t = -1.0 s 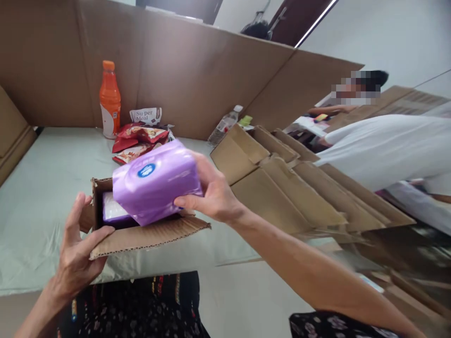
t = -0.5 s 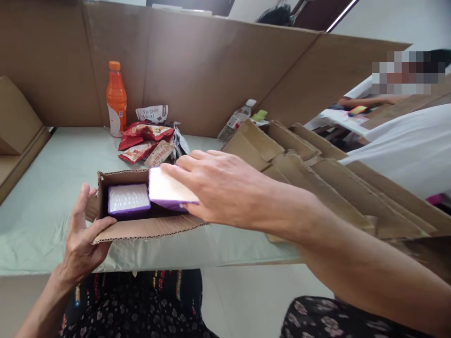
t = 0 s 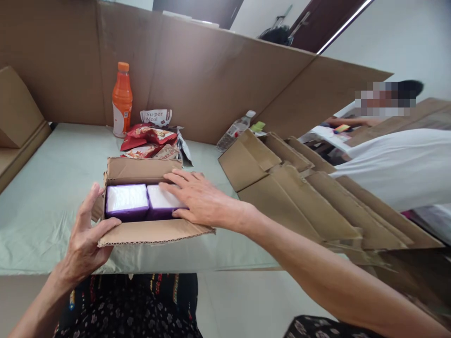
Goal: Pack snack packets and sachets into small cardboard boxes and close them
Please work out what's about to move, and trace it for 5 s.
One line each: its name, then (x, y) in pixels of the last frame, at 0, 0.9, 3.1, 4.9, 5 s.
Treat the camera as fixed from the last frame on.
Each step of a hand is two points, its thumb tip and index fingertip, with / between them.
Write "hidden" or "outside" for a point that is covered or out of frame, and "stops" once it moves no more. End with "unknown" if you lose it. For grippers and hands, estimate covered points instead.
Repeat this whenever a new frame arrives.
purple tissue pack: (166, 200) (168, 191) hidden hidden hidden
small cardboard box: (296, 208) (296, 208) (297, 197) (153, 186) (152, 188)
large red snack bag: (151, 135) (151, 135) (151, 135) (167, 108) (180, 90)
left hand: (113, 225)/(121, 223) (117, 214)/(110, 186) (124, 234)/(133, 216) (109, 216)/(121, 210) (109, 217)/(121, 213)
right hand: (172, 208)/(159, 187) (196, 208)/(192, 176) (238, 178)/(240, 163) (173, 112)/(169, 114) (181, 104)/(177, 107)

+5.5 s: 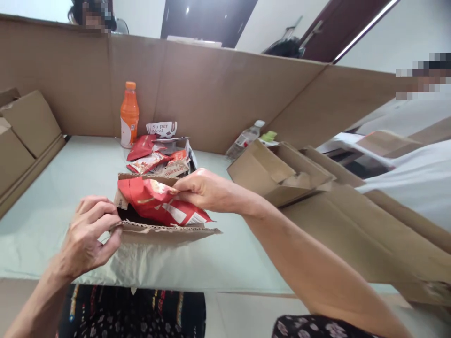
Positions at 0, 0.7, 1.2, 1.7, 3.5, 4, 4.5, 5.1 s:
small cardboard box: (162, 214) (164, 215) (165, 212) (165, 212) hidden (159, 216) (159, 221) (155, 221)
large red snack bag: (162, 203) (151, 219) (153, 222) stops
orange and beige snack pouch: (175, 165) (175, 165) (175, 165) (172, 168) (200, 206) stops
white Super Meal sachet: (191, 157) (191, 157) (191, 157) hidden (190, 155) (209, 171) (202, 181) (151, 206)
left hand: (116, 221)/(120, 226) (123, 225)/(128, 232) (121, 226)/(130, 230) (120, 228)/(132, 231) unknown
right hand: (174, 196)/(181, 207) (170, 212)/(165, 220) (164, 213)/(156, 217) (178, 165)/(172, 167) (187, 165)/(186, 153) (212, 165)/(214, 173) (224, 185)/(215, 183) (173, 215)/(163, 215)

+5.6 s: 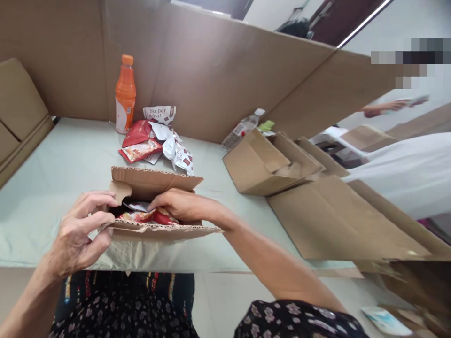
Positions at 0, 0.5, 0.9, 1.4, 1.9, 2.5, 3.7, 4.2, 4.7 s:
small cardboard box: (155, 208) (157, 200) (162, 199) (155, 204) (128, 219) (55, 166) (57, 112) stops
small cardboard box: (259, 163) (259, 163) (259, 163) (259, 163) (259, 163) (259, 163) (259, 163) (259, 163) (291, 146)
orange and beige snack pouch: (196, 194) (196, 194) (196, 194) (196, 194) (196, 194) (196, 194) (161, 190) (172, 179) (170, 172)
white Super Meal sachet: (140, 206) (150, 202) (150, 202) hidden hidden hidden hidden hidden hidden
left hand: (105, 225)/(116, 229) (112, 220)/(110, 191) (117, 213)/(119, 186) (120, 222)/(129, 198) (80, 245)/(97, 215) (47, 191)/(41, 174) (92, 176)/(88, 161) (149, 186)/(148, 174) (144, 167)/(135, 157)
right hand: (159, 206)/(144, 213) (205, 177)/(200, 170) (201, 188)/(202, 158) (183, 249)/(177, 203) (158, 253)/(154, 214) (93, 157)/(78, 145) (157, 192)/(152, 172) (177, 180)/(178, 171) (276, 150)/(294, 139)

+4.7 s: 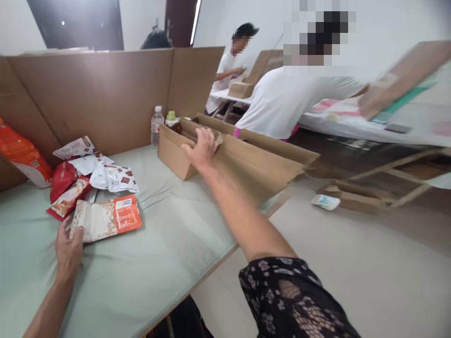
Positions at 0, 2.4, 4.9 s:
small cardboard box: (180, 150) (66, 326) (83, 320)
orange and beige snack pouch: (107, 218) (94, 240) (142, 208)
left hand: (82, 225)/(71, 216) outside outside
right hand: (185, 147)/(191, 134) (153, 332)/(136, 312) (143, 192)/(140, 186)

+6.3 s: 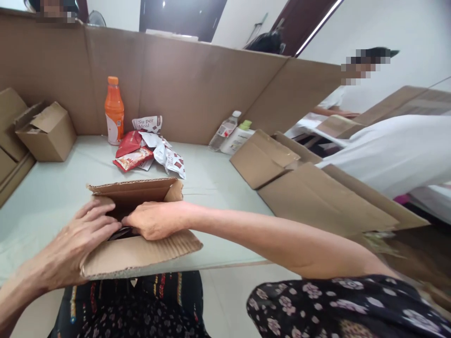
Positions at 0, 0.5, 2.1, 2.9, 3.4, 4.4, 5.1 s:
small cardboard box: (140, 228) (140, 225) (145, 221) (145, 222) (145, 225) (145, 219) (144, 223)
orange and beige snack pouch: (125, 232) (146, 227) stops
white Super Meal sachet: (175, 162) (175, 161) (229, 131) (133, 219) (147, 216) stops
white Super Meal sachet: (161, 153) (161, 153) (161, 153) (161, 153) (164, 156) hidden (146, 209)
left hand: (106, 259)/(127, 228) (105, 240)/(125, 225) (115, 248)/(129, 228) (112, 249)/(122, 219) (112, 226)/(125, 216) (117, 239)/(126, 230) (119, 243)/(126, 225)
right hand: (137, 228)/(126, 233) (180, 167)/(177, 158) (220, 144)/(195, 134) (151, 221)/(137, 228) (172, 152)/(160, 145) unknown

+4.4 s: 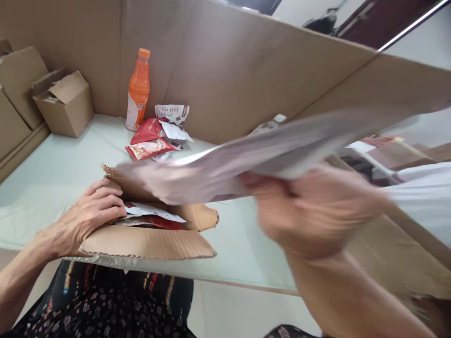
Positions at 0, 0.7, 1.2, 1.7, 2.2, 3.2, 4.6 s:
small cardboard box: (151, 214) (150, 218) (151, 216) (152, 215) (150, 218) (148, 213) (148, 205)
white Super Meal sachet: (175, 131) (175, 131) (170, 127) (228, 100) (153, 199) (129, 202) hidden

